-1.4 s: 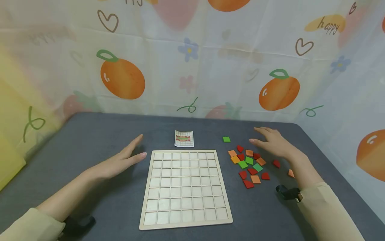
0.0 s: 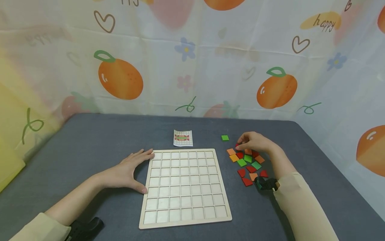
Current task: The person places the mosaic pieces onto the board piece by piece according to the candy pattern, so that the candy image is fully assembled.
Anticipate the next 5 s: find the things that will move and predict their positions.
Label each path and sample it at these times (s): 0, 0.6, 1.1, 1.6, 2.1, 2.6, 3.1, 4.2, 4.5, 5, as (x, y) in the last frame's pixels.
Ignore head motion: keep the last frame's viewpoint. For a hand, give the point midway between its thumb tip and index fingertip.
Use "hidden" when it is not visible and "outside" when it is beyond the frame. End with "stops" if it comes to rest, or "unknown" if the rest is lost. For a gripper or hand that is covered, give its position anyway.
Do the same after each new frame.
red quarter-circle tile: (238, 146) (238, 146) (240, 143) (231, 146) (217, 155) (211, 165) (213, 169) stops
right hand: (233, 146) (235, 147) (233, 140) (226, 142) (212, 151) (207, 160) (210, 164) (210, 165) (211, 160) (218, 148)

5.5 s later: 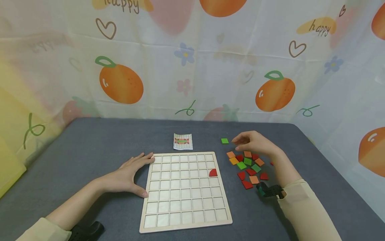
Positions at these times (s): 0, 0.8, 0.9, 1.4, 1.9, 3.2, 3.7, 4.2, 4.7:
orange square tile: (248, 154) (248, 154) (248, 154) (248, 154) (248, 154) (248, 153) (240, 147) (224, 158) (215, 174)
right hand: (230, 146) (242, 150) (242, 151) (242, 154) (243, 154) (242, 153) (234, 145) (220, 155) (211, 171)

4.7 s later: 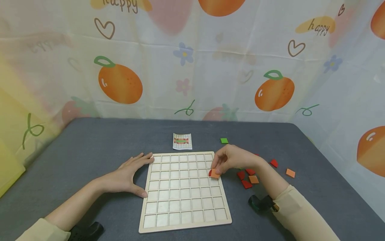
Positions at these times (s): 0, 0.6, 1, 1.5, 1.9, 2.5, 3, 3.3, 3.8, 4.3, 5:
right hand: (210, 171) (208, 177) (209, 178) (208, 178) (207, 176) (213, 169) (223, 167) (232, 169) (237, 173) stops

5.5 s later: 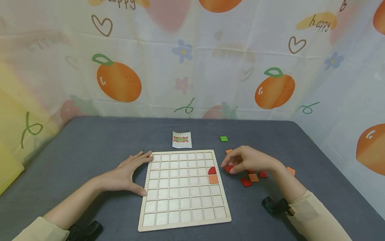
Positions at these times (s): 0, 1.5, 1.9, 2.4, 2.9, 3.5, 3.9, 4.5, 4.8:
red quarter-circle tile: (229, 169) (216, 189) stops
right hand: (222, 170) (210, 186) (210, 186) (210, 187) (210, 172) (226, 154) (231, 150) (234, 154) (234, 156)

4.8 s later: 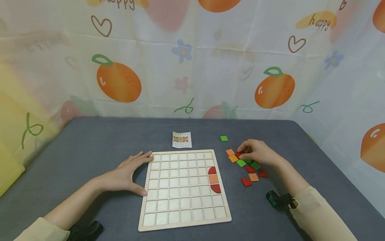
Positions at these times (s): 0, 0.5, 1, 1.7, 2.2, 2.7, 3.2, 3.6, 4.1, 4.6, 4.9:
red quarter-circle tile: (238, 155) (239, 155) (238, 154) (231, 148) (218, 158) (208, 173) (205, 186) (205, 189) stops
right hand: (234, 155) (235, 156) (235, 153) (226, 147) (213, 157) (204, 172) (201, 184) (201, 188) (202, 188) (200, 183) (200, 176)

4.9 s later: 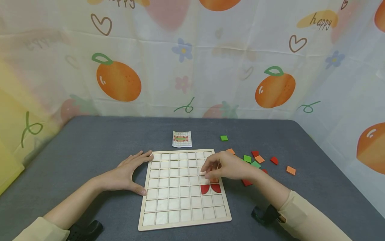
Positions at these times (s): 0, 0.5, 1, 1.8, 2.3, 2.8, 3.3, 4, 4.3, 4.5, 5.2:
red quarter-circle tile: (255, 153) (255, 153) (255, 153) (255, 153) (255, 153) (255, 153) (256, 153) (252, 148) (244, 147) (236, 148) (207, 162)
right hand: (201, 175) (212, 155) (227, 142) (233, 142) (233, 147) (243, 148) (249, 153) (245, 147) (238, 146) (231, 146) (203, 160)

